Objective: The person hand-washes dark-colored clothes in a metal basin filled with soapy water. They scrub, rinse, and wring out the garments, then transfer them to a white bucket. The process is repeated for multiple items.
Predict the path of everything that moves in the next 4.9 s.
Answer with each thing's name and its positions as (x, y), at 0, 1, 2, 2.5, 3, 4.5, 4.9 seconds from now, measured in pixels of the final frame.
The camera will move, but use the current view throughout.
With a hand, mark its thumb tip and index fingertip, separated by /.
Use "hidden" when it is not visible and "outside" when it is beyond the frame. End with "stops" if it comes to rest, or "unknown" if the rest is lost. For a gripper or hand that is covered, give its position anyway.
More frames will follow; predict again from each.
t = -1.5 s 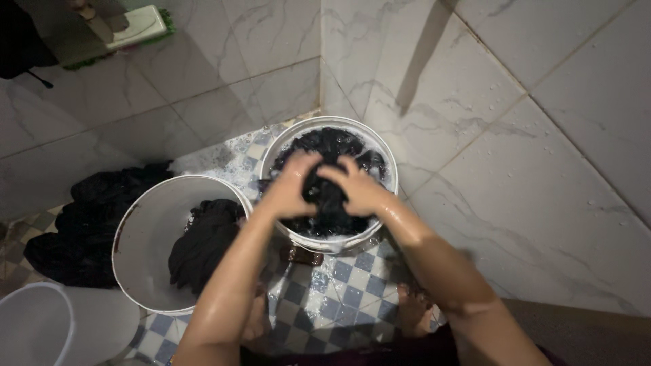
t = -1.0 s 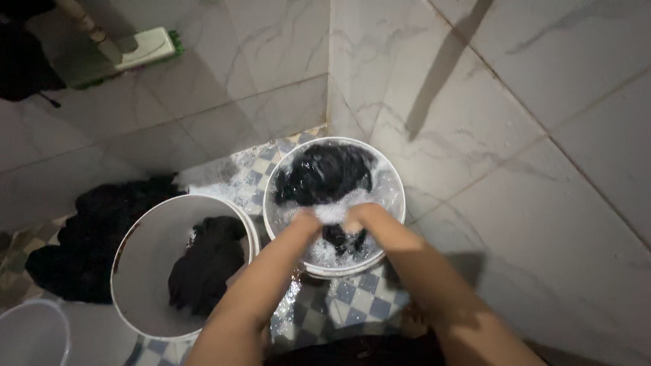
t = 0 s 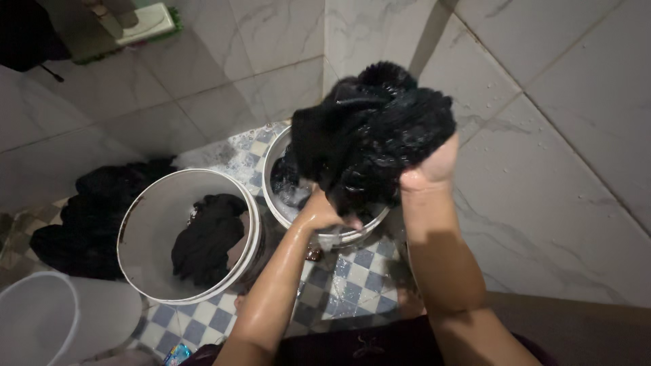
large black garment: (368, 137) (311, 152) (312, 174) (345, 167) (364, 175) (192, 246) (192, 246)
left hand: (357, 227)/(336, 160) (280, 117)/(298, 113) (295, 167)/(313, 158) (337, 182)/(321, 157) (363, 220)/(358, 190) (265, 204)/(265, 188) (333, 199)/(323, 157)
right hand: (439, 105)/(413, 99) (318, 215)/(373, 147) (338, 179)/(337, 165) (392, 156)/(366, 146) (370, 154)/(355, 155) (273, 218)/(271, 199) (327, 203)/(325, 181)

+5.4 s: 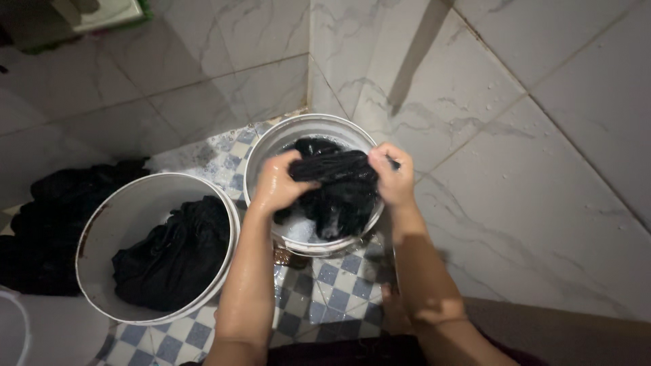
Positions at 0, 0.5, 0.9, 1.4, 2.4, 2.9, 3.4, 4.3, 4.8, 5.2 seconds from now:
black garment with white band: (334, 183) (318, 186) (311, 183) (336, 175) (322, 181) (330, 197) (319, 184) (320, 172) (315, 183) (320, 183)
left hand: (316, 187)/(304, 173) (293, 225)/(304, 195) (316, 215)/(310, 203) (316, 169)/(306, 144) (288, 158)/(314, 150) (273, 186)/(273, 166) (298, 227)/(307, 205) (300, 153)/(325, 161) (299, 174)/(305, 169) (291, 198)/(294, 167)
right hand: (370, 153)/(370, 162) (327, 222)/(309, 197) (322, 203)/(320, 185) (384, 147)/(362, 150) (349, 157)/(328, 163) (364, 186)/(361, 172) (337, 230)/(320, 195) (301, 200)/(303, 192) (306, 184)/(315, 192) (351, 200)/(341, 170)

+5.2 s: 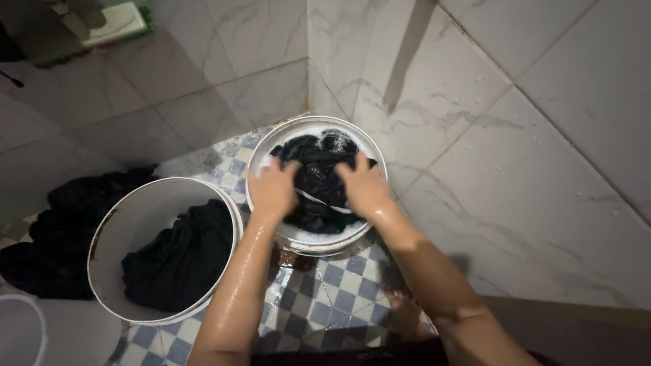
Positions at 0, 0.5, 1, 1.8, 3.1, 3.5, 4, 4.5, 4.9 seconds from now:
black garment with white band: (321, 183) (314, 175) (330, 170) (324, 185) (362, 130) (302, 150) (331, 162) (312, 213) (321, 173)
left hand: (294, 198)/(296, 168) (307, 229)/(310, 213) (288, 155)/(284, 148) (312, 185)/(308, 175) (355, 178)/(341, 154) (268, 130)/(288, 116) (303, 160)/(321, 160) (297, 174)/(314, 165) (312, 186)/(311, 163)
right hand: (353, 200)/(343, 171) (328, 219)/(313, 195) (353, 159)/(353, 133) (353, 183)/(346, 160) (394, 111)/(399, 92) (357, 186)/(362, 148) (373, 153)/(363, 144) (299, 235)/(294, 206) (368, 164)/(347, 156)

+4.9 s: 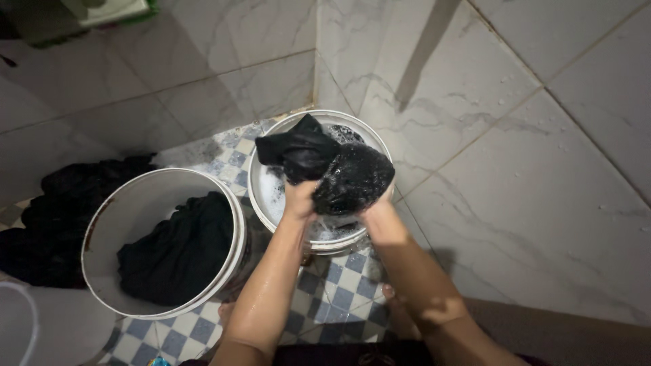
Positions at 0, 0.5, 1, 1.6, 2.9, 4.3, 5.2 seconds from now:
black garment with white band: (331, 168) (356, 191) (219, 195) (157, 206) (185, 202) stops
left hand: (321, 181)/(319, 158) (347, 225)/(353, 193) (240, 239)/(216, 209) (242, 193)/(239, 175) (291, 190)/(293, 168) (314, 161)/(322, 164) (245, 164)/(234, 165)
right hand: (377, 160)/(356, 151) (348, 166)/(342, 163) (258, 161)/(284, 128) (247, 222)/(244, 215) (342, 196)/(341, 168) (337, 186)/(325, 177) (399, 147)/(393, 127)

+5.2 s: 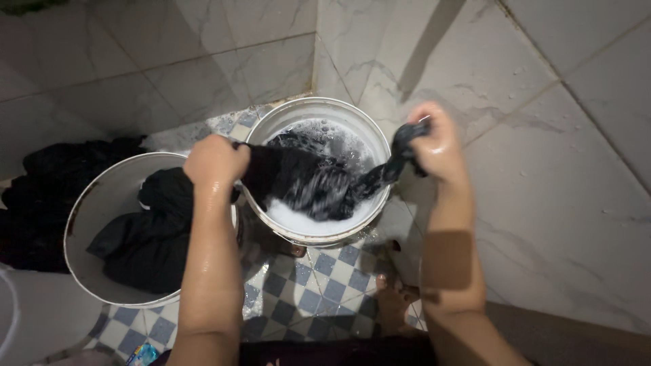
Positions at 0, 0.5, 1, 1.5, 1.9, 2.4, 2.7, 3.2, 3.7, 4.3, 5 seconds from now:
black and grey patterned garment: (315, 183) (320, 182) (329, 176) (335, 190) (316, 180) (350, 174) (326, 177) (329, 173) (315, 178) (334, 177) (324, 189)
left hand: (245, 151)/(233, 151) (306, 220)/(317, 185) (318, 159)/(315, 157) (311, 158)/(320, 158) (317, 166)/(326, 166) (315, 159)/(303, 169) (286, 169)/(283, 160) (307, 184)/(304, 150) (303, 217)/(304, 210) (291, 144)/(286, 145) (312, 224)/(314, 214)
right hand: (409, 140)/(405, 118) (344, 211)/(322, 189) (358, 148)/(356, 151) (317, 158)/(327, 165) (326, 154)/(326, 163) (363, 165)/(353, 158) (383, 139)/(385, 138) (353, 157)/(348, 136) (339, 213)/(327, 201) (377, 141)/(362, 145) (329, 223)/(349, 220)

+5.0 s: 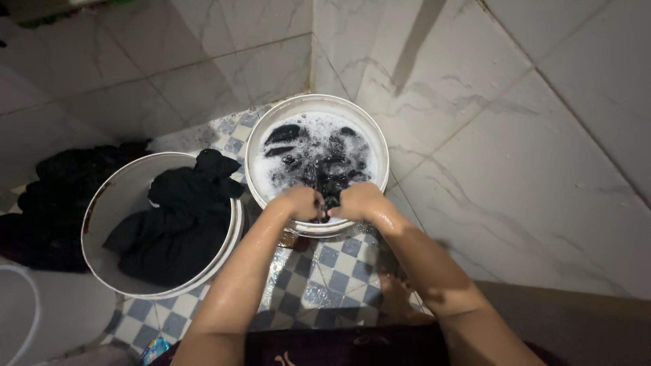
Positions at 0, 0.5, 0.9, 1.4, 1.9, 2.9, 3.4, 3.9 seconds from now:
black and grey patterned garment: (323, 175) (323, 175) (365, 144) (335, 190) (339, 171) (343, 184) (342, 162) (308, 172)
white wash bucket: (317, 166) (330, 185) stops
left hand: (318, 214)/(320, 205) (323, 225)/(331, 226) (328, 181)/(328, 148) (320, 234)/(330, 205) (318, 150)/(300, 145) (339, 186)/(333, 184) (270, 133)/(258, 130) (261, 154)/(240, 111)
right hand: (334, 213)/(354, 210) (339, 238)/(345, 229) (395, 136)/(394, 118) (359, 204)/(347, 200) (358, 145)/(353, 138) (352, 154)/(342, 157) (444, 119)/(434, 133) (359, 179)/(372, 145)

